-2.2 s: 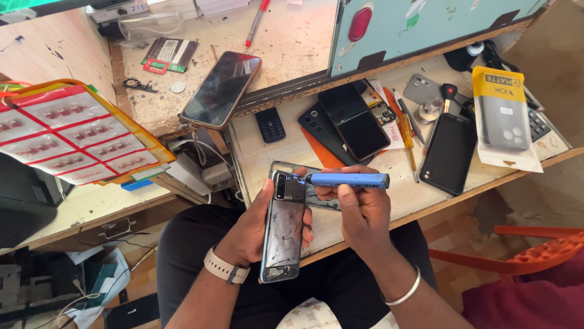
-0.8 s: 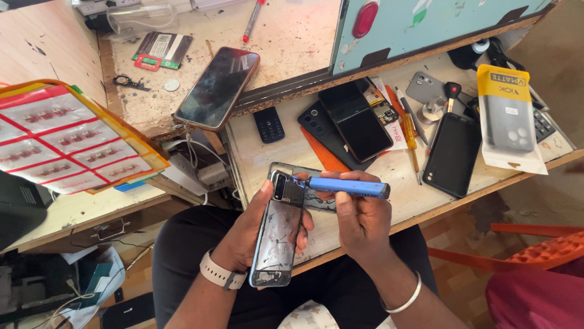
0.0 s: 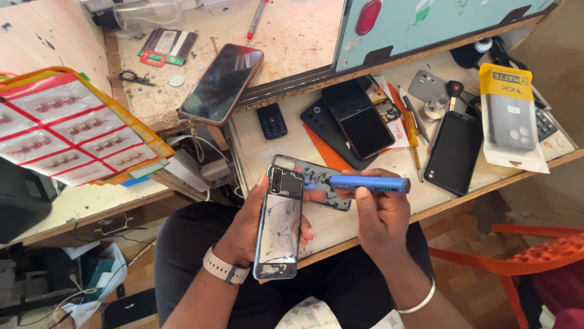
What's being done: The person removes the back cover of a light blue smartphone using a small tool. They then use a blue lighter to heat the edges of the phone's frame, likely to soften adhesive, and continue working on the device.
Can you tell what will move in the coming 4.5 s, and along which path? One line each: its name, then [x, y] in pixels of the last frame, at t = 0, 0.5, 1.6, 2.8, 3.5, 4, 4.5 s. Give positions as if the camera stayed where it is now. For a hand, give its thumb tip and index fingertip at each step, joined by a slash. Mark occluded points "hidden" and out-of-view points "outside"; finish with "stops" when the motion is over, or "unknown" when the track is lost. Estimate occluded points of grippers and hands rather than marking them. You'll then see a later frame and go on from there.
blue pen-shaped electric tool: [368, 184] [352, 196] [349, 194] [350, 196] [354, 196] [347, 197] [338, 197]
left hand: [259, 173]/[304, 172] [256, 173]/[309, 178] [263, 175]/[310, 179] [261, 176]/[311, 185] stops
right hand: [358, 189]/[356, 175] [349, 204]/[348, 186] [346, 203]/[345, 184] [347, 204]/[345, 186] [350, 203]/[348, 185] [342, 204]/[341, 188] [332, 205]/[331, 187]

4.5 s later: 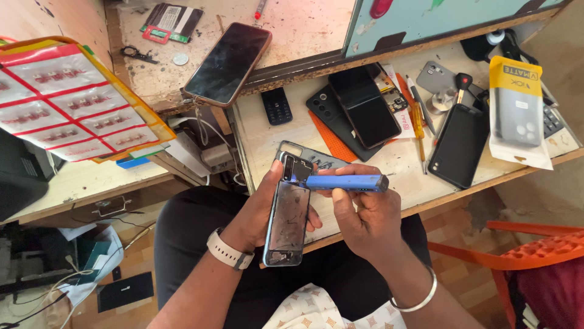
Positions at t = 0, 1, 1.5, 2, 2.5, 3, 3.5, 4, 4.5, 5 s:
blue pen-shaped electric tool: [346, 182] [355, 183] [357, 187] [337, 207] [347, 193] [416, 161] outside [389, 97] [440, 169] [384, 193]
pen with red cap: [261, 8] [261, 8] [261, 8] [261, 8] [261, 8] [261, 8] outside [346, 79] [464, 161] [467, 168]
left hand: [272, 161]/[318, 172] [273, 158]/[326, 183] [271, 158]/[319, 159] [268, 159]/[321, 167] [269, 156]/[326, 167] [273, 159]/[329, 176] [267, 165]/[328, 191] [267, 161]/[326, 179] [264, 166]/[318, 176] [265, 163]/[320, 180]
right hand: [339, 189]/[338, 171] [350, 190]/[349, 172] [350, 196]/[354, 176] [321, 212]/[333, 193] [334, 201]/[344, 182] [408, 157]/[399, 151] [242, 15]/[254, 2] [380, 118]/[400, 112] [419, 179]/[419, 187] [370, 200]/[374, 183]

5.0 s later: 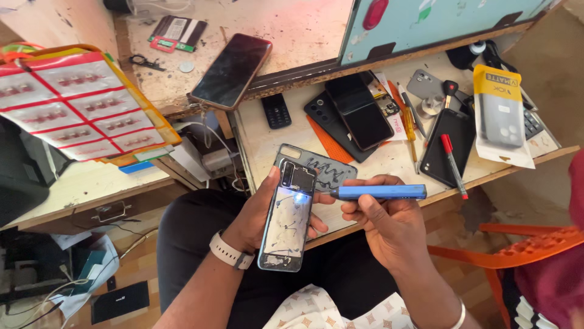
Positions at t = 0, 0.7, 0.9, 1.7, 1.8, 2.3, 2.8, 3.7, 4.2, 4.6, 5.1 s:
light blue smartphone without back cover: [288, 216] [293, 222] [299, 226] [301, 228] [303, 227] [292, 211] [275, 207] [284, 209] [286, 210] [293, 213] [294, 214]
blue pen-shaped electric tool: [380, 192] [322, 179] [331, 177] [331, 177] [331, 176] [356, 155] [390, 142] [379, 166] [362, 167] [368, 163] [364, 166]
small black camera cover piece: [287, 174] [293, 177] [303, 180] [308, 182] [309, 181] [334, 166] [360, 150] [333, 177] stops
left hand: [270, 165]/[321, 181] [275, 175]/[319, 183] [286, 182]/[319, 175] [295, 184]/[325, 175] [295, 184]/[324, 185] [277, 175]/[323, 196] [262, 182]/[308, 185] [276, 187]/[316, 200] [277, 187]/[318, 195] [291, 194]/[319, 189] [292, 194]/[318, 199]
right hand: [367, 198]/[370, 183] [295, 201]/[305, 179] [303, 202]/[315, 182] [311, 199]/[313, 187] [315, 196]/[316, 187] [344, 164]/[347, 168] [371, 148]/[371, 159] [377, 171]/[380, 155] [355, 172]/[365, 157] [358, 169]/[374, 151] [356, 172]/[370, 156]

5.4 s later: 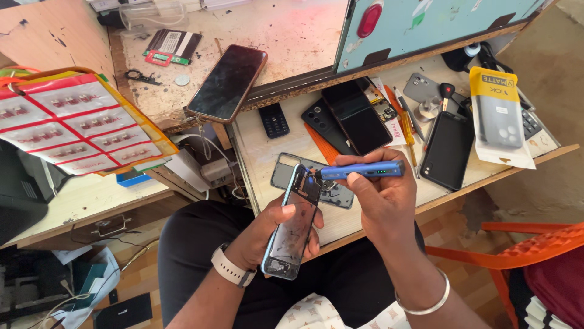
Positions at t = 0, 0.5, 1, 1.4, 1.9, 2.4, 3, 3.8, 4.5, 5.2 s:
light blue smartphone without back cover: [292, 223] [291, 223] [289, 222] [289, 222] [286, 216] [284, 213] [284, 215] [286, 216] [283, 216] [299, 187]
blue pen-shaped electric tool: [360, 170] [359, 175] [359, 175] [359, 174] [372, 177] [369, 181] [352, 188] [350, 187] [372, 178] [362, 166]
left hand: [289, 204]/[316, 212] [290, 205]/[317, 221] [287, 203]/[319, 221] [287, 201]/[321, 220] [280, 195]/[326, 204] [275, 189]/[318, 200] [277, 192]/[314, 213] [278, 193]/[312, 216] [276, 191]/[318, 207] [315, 193]/[286, 140]
right hand: [353, 175]/[367, 159] [351, 180]/[364, 164] [349, 182]/[365, 164] [350, 183]/[366, 164] [362, 184]/[378, 165] [358, 188]/[373, 171] [345, 197]/[357, 177] [343, 196]/[355, 177] [363, 185]/[379, 166] [348, 173]/[360, 157]

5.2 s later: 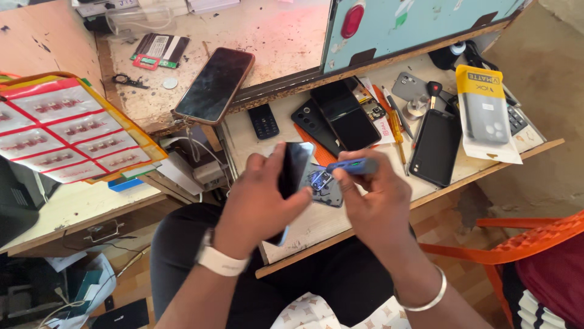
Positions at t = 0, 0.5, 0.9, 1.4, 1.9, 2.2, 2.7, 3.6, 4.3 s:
light blue smartphone without back cover: [290, 187] [281, 221] [279, 223] [283, 221] [285, 221] [285, 222] [285, 222] [278, 223] [276, 223]
blue pen-shaped electric tool: [352, 166] [353, 177] [334, 183] [332, 181] [332, 185] [332, 184] [333, 183] [358, 178] [355, 176]
left hand: [307, 193]/[278, 141] [268, 192]/[311, 196] [267, 191]/[311, 194] [274, 193]/[309, 213] [274, 194]/[312, 221] [275, 193]/[313, 220] [275, 193]/[312, 219] [266, 199]/[317, 193] [259, 192]/[316, 188]
right hand: [339, 173]/[350, 157] [348, 189]/[362, 165] [329, 194]/[343, 172] [325, 192]/[340, 169] [324, 194]/[339, 173] [325, 194]/[340, 170] [327, 195]/[340, 172] [352, 188]/[367, 166] [349, 186]/[368, 164]

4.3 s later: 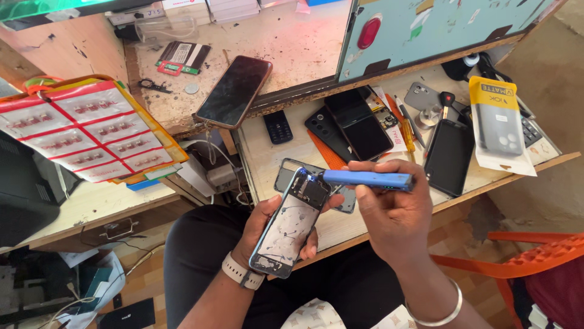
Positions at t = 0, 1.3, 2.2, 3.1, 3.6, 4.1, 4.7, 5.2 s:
light blue smartphone without back cover: [289, 223] [293, 228] [293, 230] [288, 227] [295, 234] [295, 242] [296, 231] [297, 230]
blue pen-shaped electric tool: [367, 179] [353, 176] [350, 174] [398, 165] [336, 174] [310, 185] [386, 168] [369, 176]
left hand: [274, 193]/[328, 190] [281, 195]/[330, 217] [286, 196]/[334, 221] [272, 189]/[335, 200] [291, 200]/[338, 218] [295, 200]/[330, 229] [287, 196]/[336, 203] [289, 196]/[337, 206]
right hand: [361, 189]/[380, 168] [346, 185]/[362, 163] [341, 184]/[359, 160] [401, 169]/[404, 157] [317, 188]/[324, 167] [318, 192]/[315, 171] [383, 158]/[370, 166] [364, 184]/[373, 166]

